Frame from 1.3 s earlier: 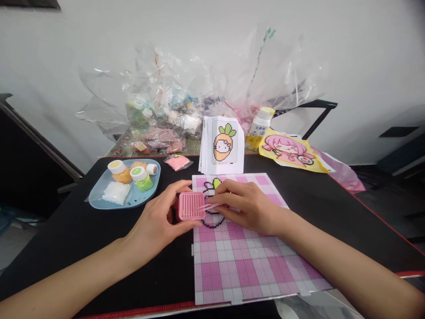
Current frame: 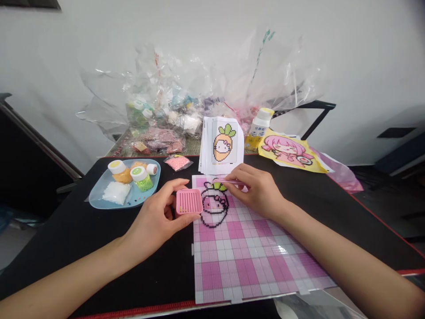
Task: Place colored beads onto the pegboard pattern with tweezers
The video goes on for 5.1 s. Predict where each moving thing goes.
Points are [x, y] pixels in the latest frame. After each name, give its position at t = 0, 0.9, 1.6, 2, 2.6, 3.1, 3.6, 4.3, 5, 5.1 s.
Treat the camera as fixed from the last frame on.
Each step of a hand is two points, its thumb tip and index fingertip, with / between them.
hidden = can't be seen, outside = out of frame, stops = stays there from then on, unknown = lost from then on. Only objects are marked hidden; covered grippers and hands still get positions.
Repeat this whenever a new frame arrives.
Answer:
pink tweezers: [231, 183] [231, 184] [224, 186] [214, 205] [207, 210] [215, 202] [232, 183] stops
left hand: [199, 211]/[189, 185] [199, 212]/[190, 185] [198, 215]/[190, 185] [200, 220]/[192, 186] unknown
right hand: [225, 183]/[226, 183] [224, 183]/[225, 183] [224, 187]/[222, 185] [217, 207]/[207, 204] [213, 211]/[204, 208] [218, 203]/[211, 201] [224, 183]/[228, 185] stops

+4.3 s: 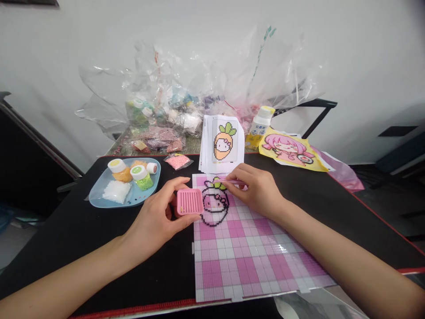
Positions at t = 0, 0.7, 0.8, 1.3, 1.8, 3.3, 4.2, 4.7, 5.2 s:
pink tweezers: [232, 183] [232, 183] [232, 183] [232, 183] [232, 182] [204, 207] [231, 182] stops
right hand: [224, 181]/[228, 184] [223, 182]/[226, 183] [223, 182]/[226, 183] [223, 183]/[226, 183] [223, 182]/[225, 182] [212, 208]/[205, 207] [224, 183]/[228, 184] stops

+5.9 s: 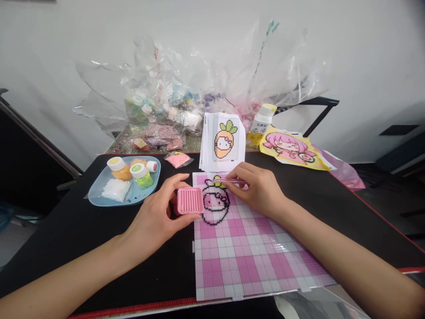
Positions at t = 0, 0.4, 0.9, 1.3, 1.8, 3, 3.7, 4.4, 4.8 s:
pink tweezers: [232, 182] [216, 197] [205, 205] [210, 200] [232, 181] [231, 180] [218, 194] [203, 206] [210, 201]
left hand: [198, 212]/[189, 178] [200, 217]/[190, 177] [202, 219]/[192, 180] [202, 218]/[191, 179] [200, 212]/[188, 178] [199, 211]/[189, 177] [200, 214]/[190, 178] stops
right hand: [224, 181]/[228, 181] [219, 199]/[210, 196] [213, 207]/[203, 204] [216, 201]/[205, 201] [224, 181]/[225, 183] [224, 180]/[227, 182] [219, 198]/[212, 194] [214, 206]/[203, 204] [217, 203]/[206, 201]

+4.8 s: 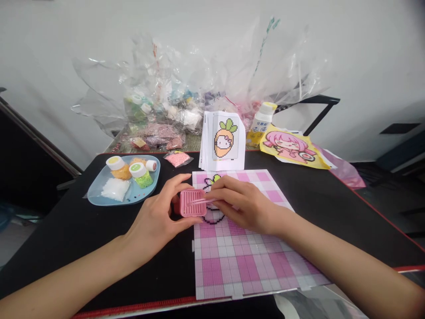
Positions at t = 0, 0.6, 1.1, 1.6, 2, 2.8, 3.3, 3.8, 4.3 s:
pink tweezers: [209, 200] [230, 180] [231, 179] [230, 180] [230, 180] [220, 191] [200, 206] [201, 205] [205, 203]
right hand: [216, 202]/[205, 200] [224, 181]/[226, 182] [223, 180]/[227, 181] [223, 179]/[227, 181] [223, 179]/[227, 182] [221, 194]/[213, 191] [213, 207]/[200, 204] stops

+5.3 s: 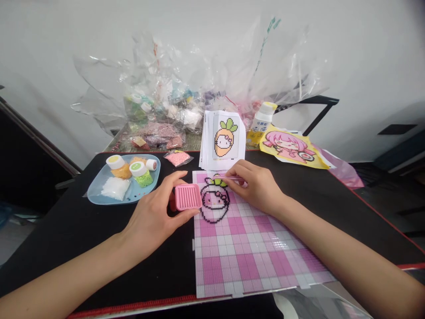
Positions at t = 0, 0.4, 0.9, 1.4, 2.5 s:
pink ridged bead tray: [188, 197] [188, 197] [188, 197] [188, 197] [167, 230]
pink tweezers: [230, 179] [230, 179] [230, 179] [230, 179] [306, 174]
white bottle cap with green label: [138, 168] [138, 168] [138, 168] [138, 168] [129, 167]
left hand: [195, 205]/[186, 174] [196, 206]/[186, 174] [195, 205]/[186, 174] [195, 206]/[185, 174] [137, 175]/[132, 157]
right hand: [224, 178]/[229, 180] [223, 178]/[228, 180] [224, 178]/[228, 180] [224, 179]/[227, 180] [315, 187]/[303, 185]

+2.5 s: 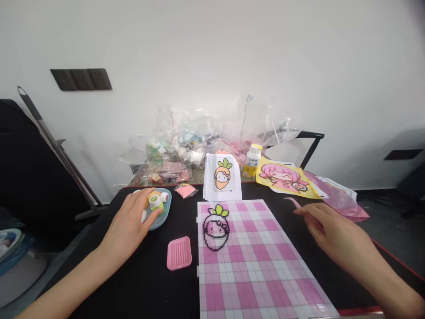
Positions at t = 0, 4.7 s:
pink tweezers: [297, 205] [306, 227]
white bottle cap with green label: [155, 199] [256, 238]
right hand: [305, 217]/[298, 215] [229, 255]/[221, 263]

